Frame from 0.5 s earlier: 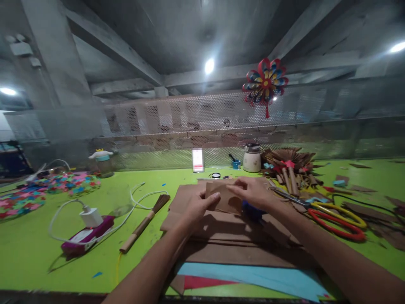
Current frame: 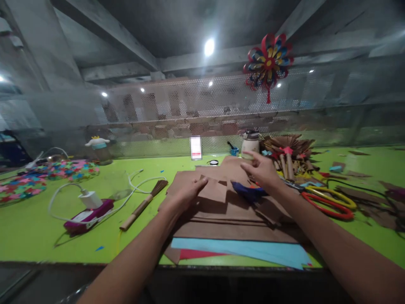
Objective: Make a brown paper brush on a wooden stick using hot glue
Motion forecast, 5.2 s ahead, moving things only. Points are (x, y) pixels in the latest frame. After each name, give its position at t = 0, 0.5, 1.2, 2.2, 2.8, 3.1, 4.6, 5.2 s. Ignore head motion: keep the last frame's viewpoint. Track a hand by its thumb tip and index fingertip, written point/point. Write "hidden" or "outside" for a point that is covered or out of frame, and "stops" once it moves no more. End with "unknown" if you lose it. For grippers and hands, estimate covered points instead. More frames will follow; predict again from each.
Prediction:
small brown paper square: (213, 190) (198, 201) (169, 220) (225, 182) (226, 186) (227, 191) (233, 199) (232, 197)
stack of large brown paper sheets: (225, 203) (225, 203) (215, 192) (222, 199) stops
right hand: (242, 164)/(241, 153) (228, 186)/(223, 183) (217, 204)/(220, 210) (230, 178)/(227, 166) (230, 177)/(231, 173) (232, 180)/(232, 177) (229, 181)/(225, 171) (229, 179)/(225, 171)

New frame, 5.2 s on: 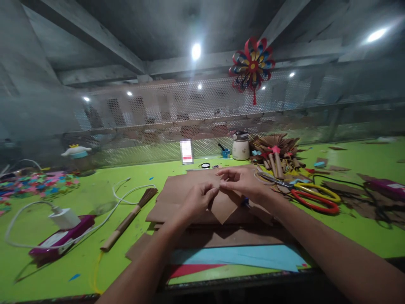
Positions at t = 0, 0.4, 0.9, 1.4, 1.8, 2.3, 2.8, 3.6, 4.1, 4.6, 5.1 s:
small brown paper square: (225, 203) (228, 203) (227, 204) (224, 204) (223, 203) (226, 202) (225, 199) (234, 205) (219, 219) (210, 215) (212, 217)
left hand: (219, 189)/(214, 200) (221, 190)/(216, 197) (225, 191)/(217, 195) (223, 190)/(215, 196) (219, 191)/(215, 194) (220, 191)/(214, 196) (217, 192)/(211, 198) (215, 195)/(217, 197) (212, 191)/(215, 193) (204, 204)/(202, 208) (205, 207)/(205, 211)
right hand: (221, 185)/(217, 177) (223, 182)/(219, 175) (222, 183)/(218, 176) (221, 186)/(216, 178) (222, 183)/(217, 176) (224, 181)/(221, 173) (227, 178)/(223, 172) (232, 193)/(222, 185) (218, 202)/(215, 205) (216, 203)/(205, 197) (214, 210)/(204, 203)

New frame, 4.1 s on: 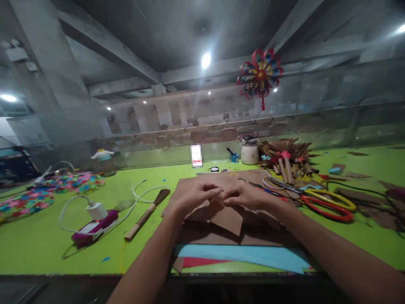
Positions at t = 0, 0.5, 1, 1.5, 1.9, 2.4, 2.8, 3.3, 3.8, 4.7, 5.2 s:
small brown paper square: (227, 216) (219, 214) (220, 215) (221, 215) (220, 218) (221, 218) (222, 216) (221, 215) (225, 212) (230, 213) (230, 206)
left hand: (221, 191)/(223, 193) (213, 203)/(211, 207) (213, 205)/(214, 210) (215, 209)/(217, 212) (215, 212)/(214, 217) (213, 214)/(212, 221) (215, 203)/(217, 209) (222, 205)/(211, 214) (223, 203)/(219, 211) (220, 203)/(218, 212) (221, 197)/(212, 208)
right hand: (226, 201)/(224, 204) (224, 203)/(214, 196) (222, 209)/(213, 202) (225, 210)/(217, 205) (227, 210)/(226, 212) (229, 212)/(229, 212) (231, 207)/(229, 208) (232, 201)/(226, 198) (226, 200)/(230, 203) (227, 199)/(221, 192) (232, 192)/(228, 187)

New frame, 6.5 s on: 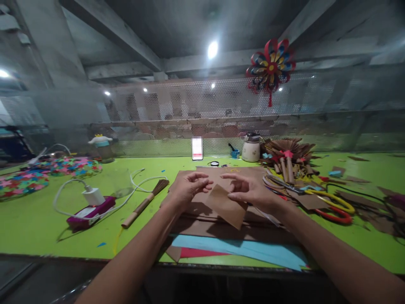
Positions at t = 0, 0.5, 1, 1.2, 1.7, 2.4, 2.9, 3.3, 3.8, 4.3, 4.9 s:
small brown paper square: (227, 206) (229, 213) (228, 212) (227, 210) (230, 221) (237, 225) (232, 228) (233, 219) stops
left hand: (210, 180)/(208, 178) (210, 179)/(206, 180) (210, 182)/(203, 166) (208, 178)/(202, 169) (221, 183)/(217, 192) (214, 188)/(215, 195) (211, 182)/(212, 193) (215, 184)/(218, 191) (214, 192)/(213, 200) (215, 187)/(210, 198) (214, 183)/(214, 188)
right hand: (231, 197)/(222, 177) (230, 203)/(219, 188) (228, 202)/(220, 190) (228, 202)/(220, 188) (230, 210)/(215, 185) (235, 214)/(216, 187) (229, 219)/(214, 187) (232, 209)/(216, 184) (232, 211)/(214, 191) (231, 208)/(214, 191) (229, 208)/(216, 182)

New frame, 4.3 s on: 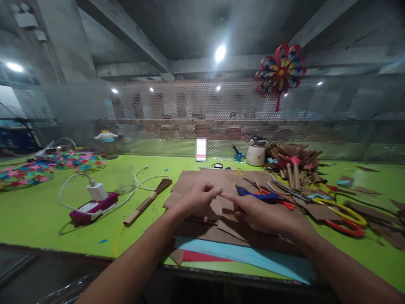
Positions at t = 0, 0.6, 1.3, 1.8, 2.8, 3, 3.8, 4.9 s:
small brown paper square: (237, 225) (236, 226) (243, 229) (241, 209) (234, 209) (231, 210) (228, 220) (225, 214)
left hand: (220, 189)/(214, 200) (220, 185)/(220, 190) (225, 183)/(221, 190) unknown
right hand: (237, 212)/(219, 193) (235, 212)/(222, 184) (243, 217)/(226, 186) (244, 192)/(235, 185) (234, 199)/(229, 191) (237, 202)/(236, 204) (239, 214)/(238, 218) (234, 206)/(230, 201)

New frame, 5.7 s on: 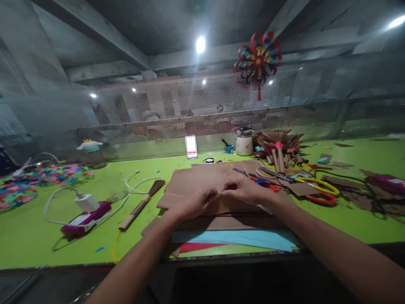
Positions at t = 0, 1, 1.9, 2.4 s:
small brown paper square: (221, 203) (217, 193) (223, 207) (218, 208)
left hand: (217, 197)/(217, 203) (209, 190)/(203, 199) (213, 187)/(213, 192) (213, 200)/(212, 202)
right hand: (223, 193)/(224, 196) (230, 176)/(226, 174) (224, 198)/(225, 201) (224, 200)/(220, 202)

